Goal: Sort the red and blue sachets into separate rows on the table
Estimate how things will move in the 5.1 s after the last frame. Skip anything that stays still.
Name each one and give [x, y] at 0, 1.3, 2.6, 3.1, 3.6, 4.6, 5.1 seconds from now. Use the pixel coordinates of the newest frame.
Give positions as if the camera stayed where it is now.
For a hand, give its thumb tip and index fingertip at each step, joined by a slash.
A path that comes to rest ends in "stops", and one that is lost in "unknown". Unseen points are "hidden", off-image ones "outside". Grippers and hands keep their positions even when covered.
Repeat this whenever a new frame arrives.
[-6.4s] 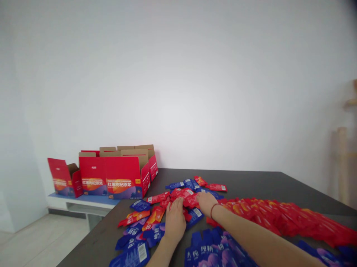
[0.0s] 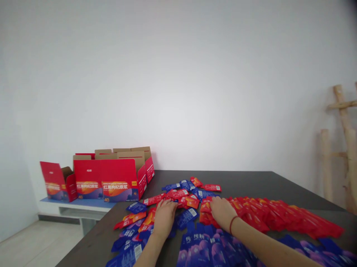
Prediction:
bunch of red and blue sachets: [195, 188] [195, 188] [198, 188] [191, 195] [171, 222] [165, 237] [155, 246]
blue sachet: hidden hidden hidden hidden hidden [173, 192] [164, 200]
left hand: [175, 206]/[179, 206] [165, 204]/[169, 212] [197, 191]/[195, 184] [196, 192]/[194, 188] [175, 203]/[175, 201] [173, 197]/[170, 192] [156, 203]/[157, 205]
right hand: [213, 208]/[211, 209] [208, 203]/[210, 198] unknown

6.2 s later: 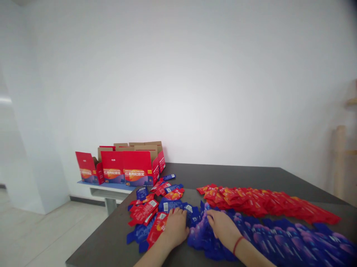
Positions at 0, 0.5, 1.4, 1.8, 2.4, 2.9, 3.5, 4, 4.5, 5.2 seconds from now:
blue sachet: [200, 231] [201, 230] [215, 227] [226, 226] [224, 228] [226, 227] [222, 228] hidden hidden hidden
blue sachet: hidden hidden [186, 213] [186, 213] [186, 213] [186, 213] [191, 210] [207, 217] [200, 237] [210, 234]
left hand: [188, 228]/[188, 215] [190, 226]/[192, 211] [213, 234]/[211, 222] [225, 235]/[219, 219] [220, 241]/[216, 220] [231, 261]/[219, 225] [192, 218]/[190, 209] [202, 212]/[207, 214] [199, 212]/[196, 227] [194, 208]/[194, 210]
right hand: [208, 215]/[205, 219] [203, 223]/[199, 221] [219, 232]/[213, 222] [232, 232]/[226, 222] [233, 227]/[229, 216] [229, 238]/[227, 220] [227, 234]/[232, 217] [206, 226]/[201, 209] [204, 233]/[203, 233] [222, 224]/[211, 222]

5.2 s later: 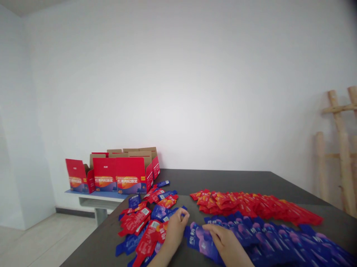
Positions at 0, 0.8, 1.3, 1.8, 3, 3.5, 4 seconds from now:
blue sachet: [202, 240] [209, 233] [209, 233] hidden hidden hidden hidden
blue sachet: [176, 213] [184, 210] [195, 211] [194, 226] [203, 236] stops
red sachet: [165, 229] [165, 229] [165, 229] [165, 229] [191, 233] [195, 220] [208, 202]
left hand: [187, 215]/[187, 216] [184, 217]/[182, 216] [192, 200]/[195, 201] [189, 230]/[190, 215] [183, 242]/[187, 223] [184, 203]/[189, 202] [198, 203]/[198, 196]
right hand: [212, 230]/[202, 228] [214, 249]/[207, 233] [214, 247]/[213, 226] [199, 243]/[190, 231] [201, 244]/[196, 229] [203, 214]/[195, 213] [220, 199]/[213, 198]

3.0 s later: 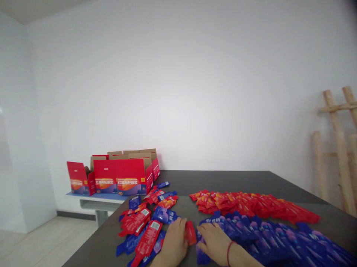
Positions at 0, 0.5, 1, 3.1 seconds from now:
red sachet: [190, 233] [193, 219] [206, 201] [201, 204]
red sachet: [168, 202] [168, 202] [168, 202] [185, 217]
left hand: [182, 242]/[187, 224] [183, 204]/[188, 203] [197, 204]/[198, 196] [180, 206]/[180, 212]
right hand: [200, 243]/[195, 229] [202, 214]/[195, 213] [218, 199]/[212, 199] [186, 220]/[183, 221]

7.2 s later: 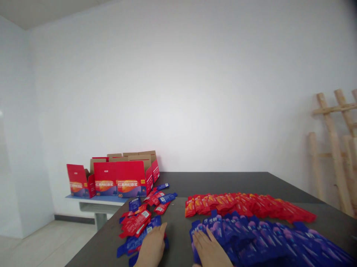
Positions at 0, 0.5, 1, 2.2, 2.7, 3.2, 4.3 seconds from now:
red sachet: [159, 234] [177, 218] [193, 205] [186, 206] stops
blue sachet: [167, 198] [167, 198] [167, 198] [172, 196] [173, 209] [191, 231] [197, 231]
blue sachet: [165, 244] [165, 244] [165, 244] [165, 244] [165, 244] [165, 250] [187, 236]
left hand: [157, 242]/[166, 225] [176, 225]/[177, 231] [191, 212]/[198, 210] [170, 205]/[171, 201] [168, 211]/[171, 201] [164, 247]/[169, 230] [184, 237]/[189, 233]
right hand: [193, 265]/[190, 237] [187, 243]/[181, 231] [182, 248]/[181, 246] [180, 223]/[181, 213] [177, 212]/[176, 207] [189, 232]/[184, 211] [195, 262]/[191, 228]

